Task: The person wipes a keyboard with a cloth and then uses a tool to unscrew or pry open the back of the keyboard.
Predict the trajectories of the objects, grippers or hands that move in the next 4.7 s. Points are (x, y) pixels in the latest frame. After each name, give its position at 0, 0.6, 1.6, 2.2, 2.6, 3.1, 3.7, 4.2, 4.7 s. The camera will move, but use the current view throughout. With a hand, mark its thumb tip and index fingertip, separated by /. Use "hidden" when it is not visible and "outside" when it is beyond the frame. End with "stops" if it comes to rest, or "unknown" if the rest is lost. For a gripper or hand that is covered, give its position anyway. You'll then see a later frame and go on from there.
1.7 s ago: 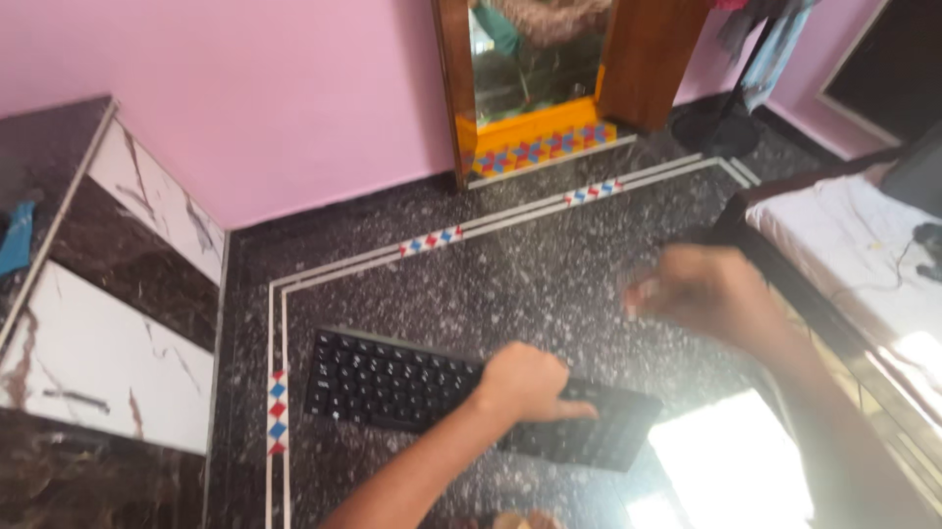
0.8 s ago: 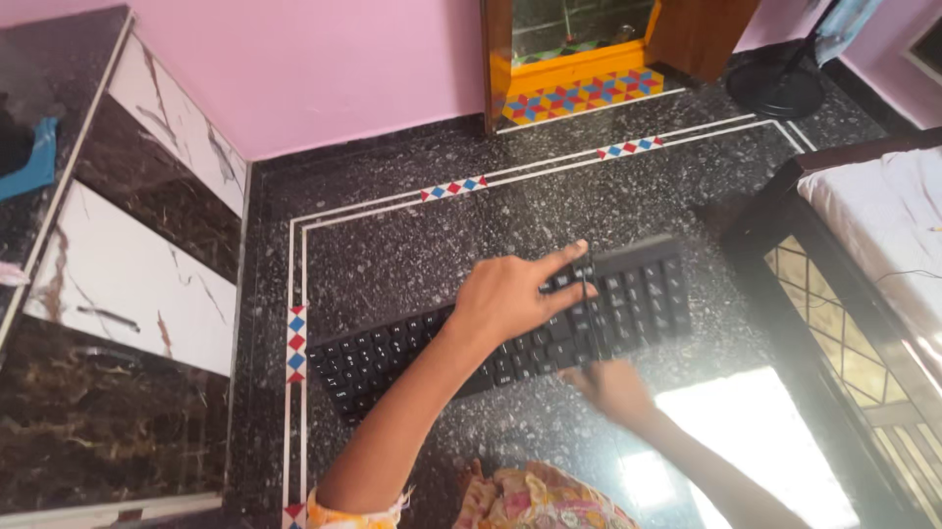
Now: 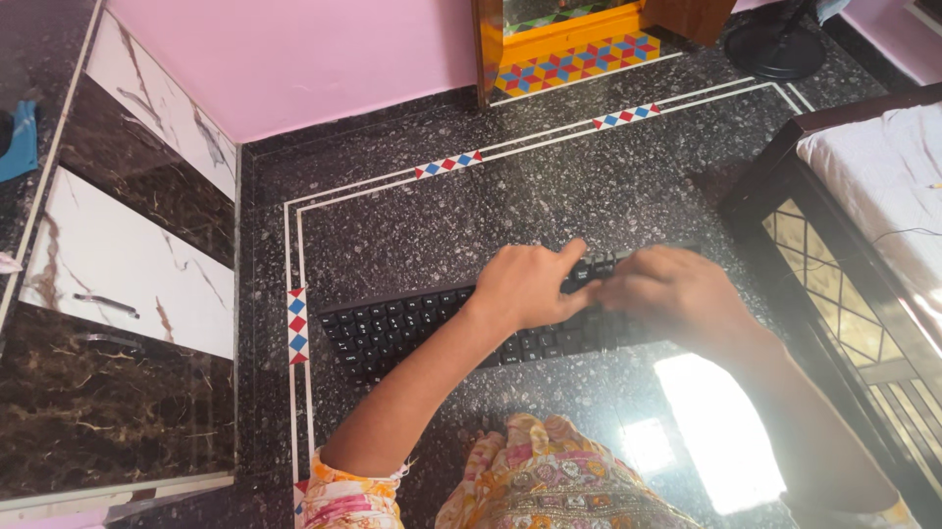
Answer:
black wired keyboard: (515, 319) (540, 317) (544, 308) (549, 304) (540, 309) (551, 301) (554, 297) (534, 308) (533, 304)
left hand: (599, 293)/(570, 260) (627, 312)/(581, 278) (633, 287)/(574, 270) (640, 288)/(575, 269) (633, 289)/(568, 271) (635, 280)/(563, 267) (641, 276)/(567, 256) (638, 290)/(568, 258) (632, 291)/(568, 256)
right hand: (625, 313)/(612, 293) (624, 260)/(635, 247) (648, 257)/(642, 243) (673, 256)/(673, 250) (659, 242)/(660, 236) (663, 259)/(667, 254) (683, 256)/(671, 231) (683, 260)/(652, 235) (674, 259)/(657, 238)

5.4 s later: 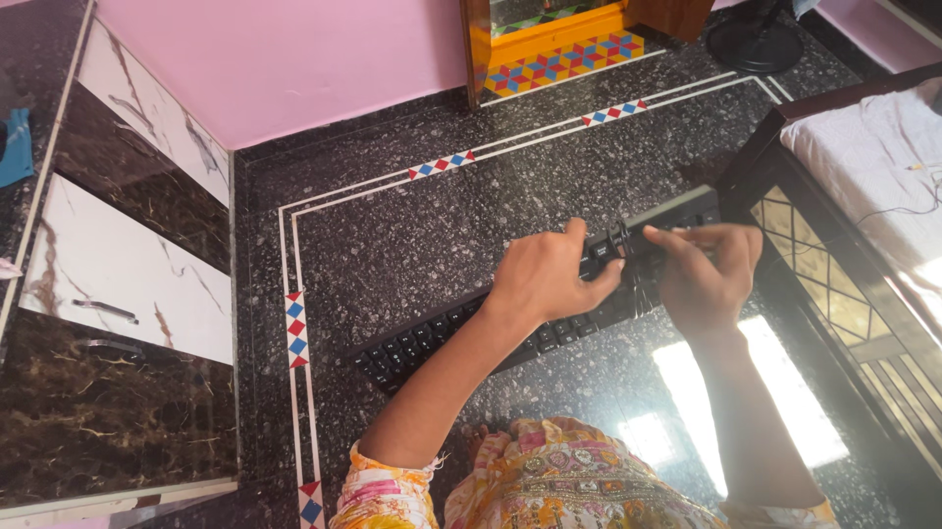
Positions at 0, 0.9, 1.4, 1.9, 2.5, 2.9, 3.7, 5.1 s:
black wired keyboard: (542, 294) (533, 304) (530, 303) (529, 304) (530, 305) (546, 294) (563, 283) (565, 280)
left hand: (618, 267)/(570, 253) (610, 264)/(570, 258) (625, 266)/(567, 258) (621, 268)/(558, 262) (621, 265)/(554, 262) (608, 245)/(547, 259) (600, 227)/(543, 243) (551, 206)/(536, 223)
right hand: (671, 244)/(651, 232) (661, 249)/(651, 239) (660, 249)/(647, 239) (644, 257)/(634, 246) (633, 257)/(628, 239) (667, 258)/(651, 215) (608, 238)/(619, 225) (560, 259)/(575, 238)

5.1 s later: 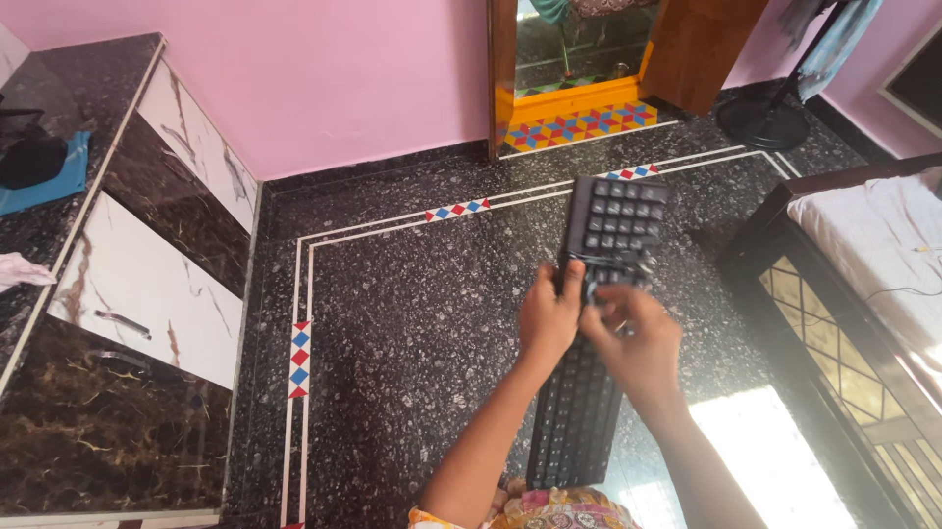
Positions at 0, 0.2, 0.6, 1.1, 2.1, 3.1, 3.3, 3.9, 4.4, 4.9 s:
black wired keyboard: (593, 335) (584, 323) (608, 340) (591, 387) (602, 341) (604, 312) (604, 305) (592, 321) (589, 331) (590, 334)
left hand: (583, 265)/(567, 280) (561, 248)/(553, 267) (603, 276)/(589, 285) (668, 340)/(634, 334) (604, 304)/(607, 285) (574, 310)/(602, 261) (615, 330)/(612, 275) (546, 226)/(598, 231) (543, 226)/(591, 229) (550, 220)/(598, 235)
right hand: (590, 314)/(605, 295) (578, 347)/(588, 330) (608, 308)/(608, 295) (625, 270)/(626, 268) (652, 290)/(634, 289) (638, 250)/(637, 250) (633, 246)/(636, 241) (623, 224)/(636, 210) (627, 242)/(624, 222) (636, 245)/(629, 228)

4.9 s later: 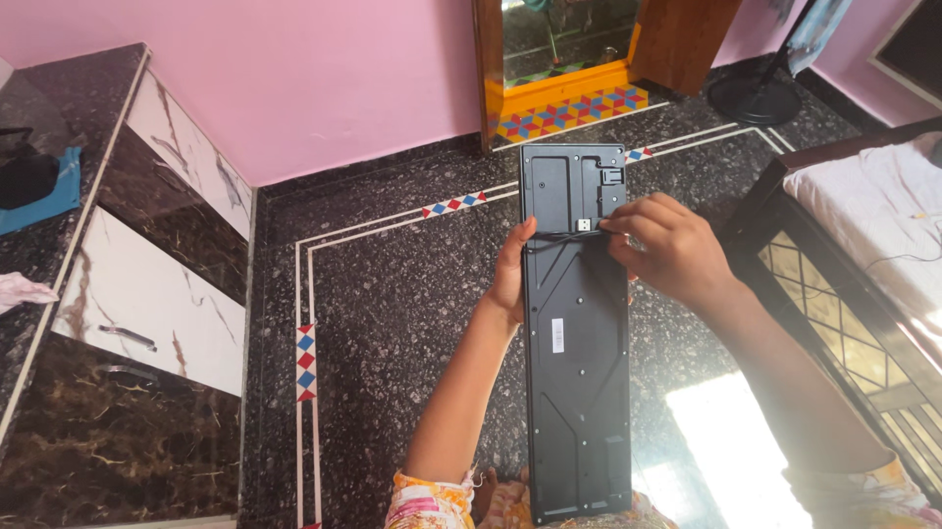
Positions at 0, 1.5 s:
left hand: (530, 220)/(580, 232) (549, 221)/(601, 233)

